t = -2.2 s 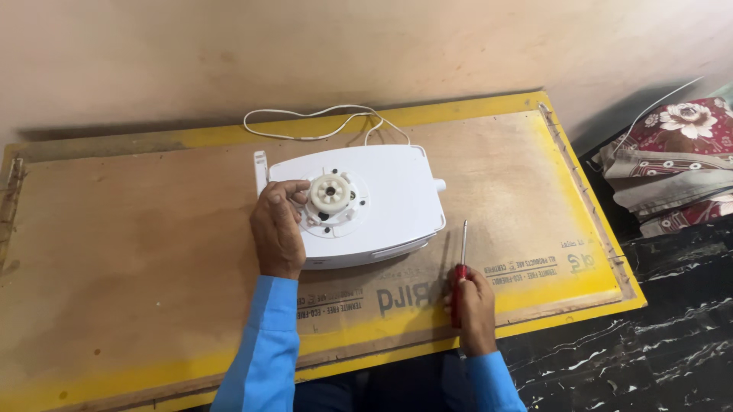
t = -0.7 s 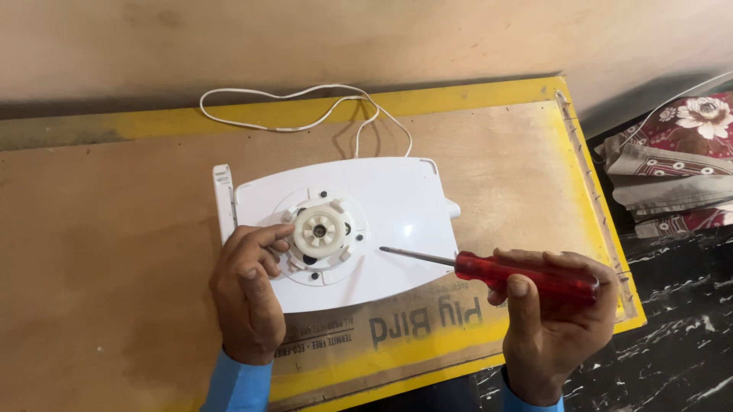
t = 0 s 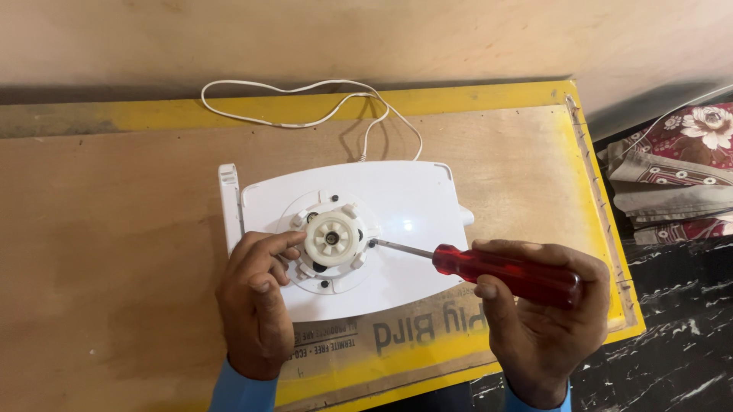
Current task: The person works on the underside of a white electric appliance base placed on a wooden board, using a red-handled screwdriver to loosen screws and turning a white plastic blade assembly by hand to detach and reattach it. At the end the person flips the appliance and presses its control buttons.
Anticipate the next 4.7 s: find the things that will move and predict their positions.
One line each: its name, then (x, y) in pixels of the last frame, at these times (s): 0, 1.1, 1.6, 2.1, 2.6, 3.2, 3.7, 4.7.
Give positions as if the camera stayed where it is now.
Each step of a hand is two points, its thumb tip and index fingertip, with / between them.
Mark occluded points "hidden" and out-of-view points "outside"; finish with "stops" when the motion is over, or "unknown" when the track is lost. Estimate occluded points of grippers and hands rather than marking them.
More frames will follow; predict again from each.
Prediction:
red-handled screwdriver: (481, 267) (448, 293) (448, 285) (449, 281) (447, 277) (445, 271) (442, 261) (435, 255)
left hand: (256, 273)/(301, 237) (285, 243)/(306, 233) (284, 240)/(305, 234) stops
right hand: (487, 273)/(539, 245) (391, 279)/(381, 252) (392, 282)/(379, 254) (392, 277)/(382, 251) (391, 276)/(382, 250) (388, 270)/(383, 252) (383, 260)/(376, 244) (376, 253)/(380, 237)

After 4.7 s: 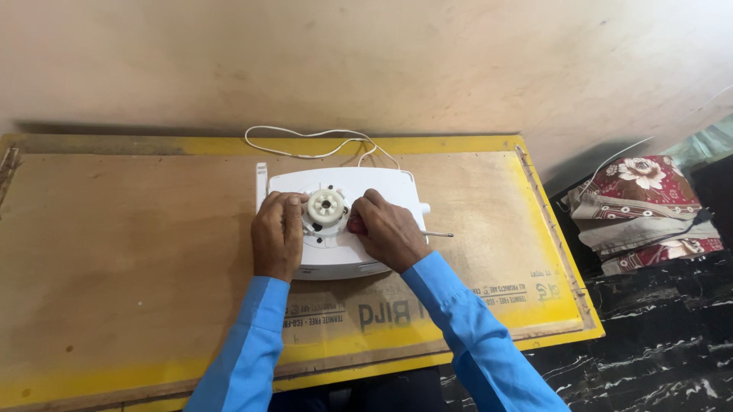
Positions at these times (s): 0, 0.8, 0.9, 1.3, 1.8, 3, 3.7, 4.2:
right hand: (356, 228)/(359, 216) (354, 227)/(361, 218) (352, 228)/(361, 218) (354, 226)/(359, 216) (355, 225)/(357, 220) (349, 226)/(359, 217) (351, 231)/(359, 216) (354, 263)/(358, 249)

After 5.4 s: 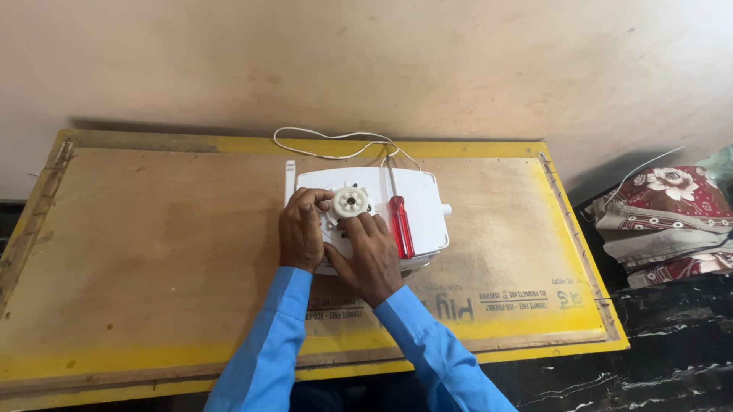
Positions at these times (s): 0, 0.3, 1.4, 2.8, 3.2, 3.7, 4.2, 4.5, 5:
left hand: (304, 203)/(332, 197) (302, 202)/(331, 196) (307, 194)/(331, 198) (331, 195)/(329, 199) (344, 198)/(333, 196) (333, 198)/(331, 197) stops
right hand: (330, 245)/(344, 226) (326, 230)/(343, 233) (349, 221)/(355, 201) (347, 227)/(352, 216) stops

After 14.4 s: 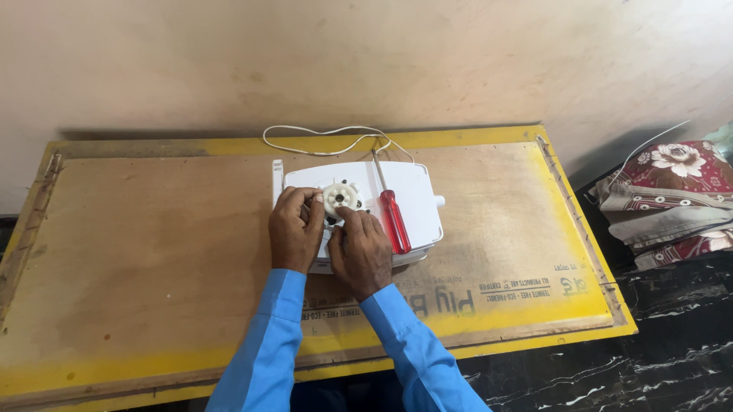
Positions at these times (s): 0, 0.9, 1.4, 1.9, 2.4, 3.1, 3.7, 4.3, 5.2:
red-handled screwdriver: (389, 203) (389, 203) (387, 205) (378, 205) (377, 216) (443, 248) (424, 258) (418, 279) (418, 279)
right hand: (338, 229)/(340, 208) (338, 230)/(341, 206) (379, 233)/(391, 202) (373, 219)/(382, 190) (390, 237)/(402, 203) (447, 261)/(464, 237) (430, 265)/(440, 246) (401, 260)/(438, 230) (398, 254)/(429, 233)

